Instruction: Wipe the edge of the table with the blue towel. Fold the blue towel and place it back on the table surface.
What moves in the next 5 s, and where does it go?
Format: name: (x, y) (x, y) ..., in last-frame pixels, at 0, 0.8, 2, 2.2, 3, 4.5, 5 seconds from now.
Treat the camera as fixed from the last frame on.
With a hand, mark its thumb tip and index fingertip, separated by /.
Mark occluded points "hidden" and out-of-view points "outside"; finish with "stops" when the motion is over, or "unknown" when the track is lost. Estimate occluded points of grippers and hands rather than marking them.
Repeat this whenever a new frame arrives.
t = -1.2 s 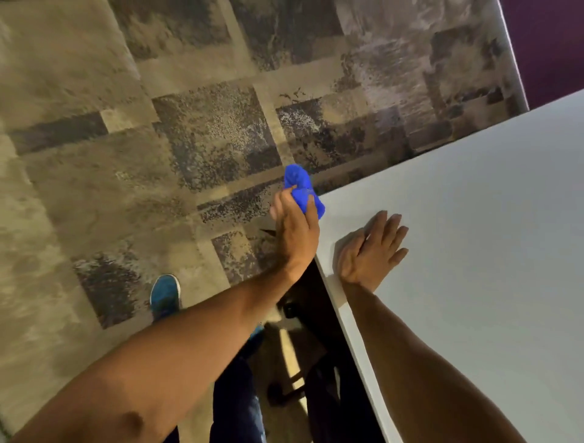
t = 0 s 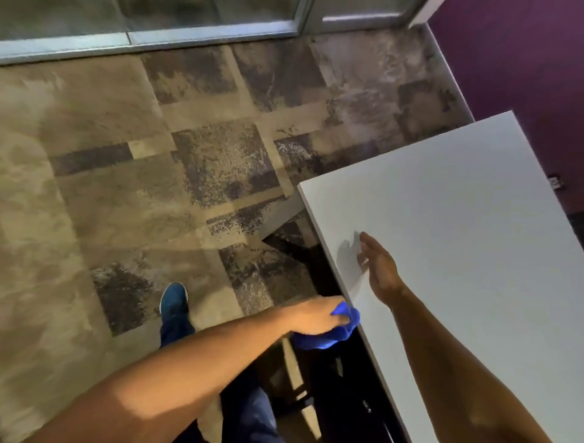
blue towel: (330, 332) (297, 272) (372, 219) (391, 212) (421, 223) (554, 224) (570, 248)
left hand: (347, 318)/(344, 317) (323, 210)/(320, 222) (366, 138)/(360, 121) (385, 168)/(392, 130) (414, 189)/(450, 173) (582, 100)/(556, 139) (568, 203)/(569, 198)
right hand: (360, 246)/(357, 237) (324, 260)/(334, 224) (424, 229)/(418, 212) (429, 224)/(447, 203) (474, 203)/(477, 189) outside outside

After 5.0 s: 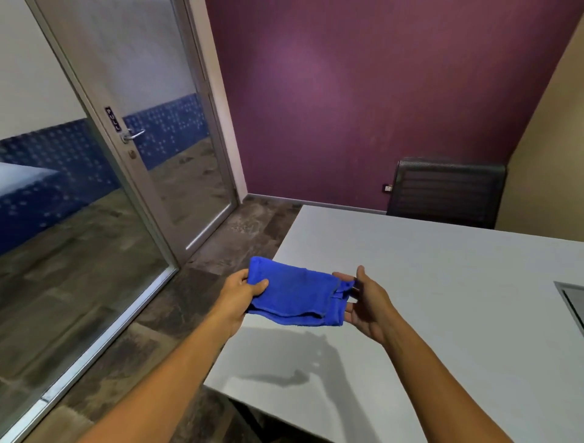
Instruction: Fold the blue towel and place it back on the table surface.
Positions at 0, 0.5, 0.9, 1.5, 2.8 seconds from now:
blue towel: (297, 291) (319, 256) (316, 236) stops
left hand: (267, 282)/(268, 278) (293, 244)/(296, 242) (297, 226)/(293, 226) (299, 227)/(300, 225) (306, 240)/(307, 227)
right hand: (355, 270)/(332, 280) (353, 255)/(351, 256) (348, 235)/(344, 235) (337, 231)/(334, 229) (315, 239)/(330, 233)

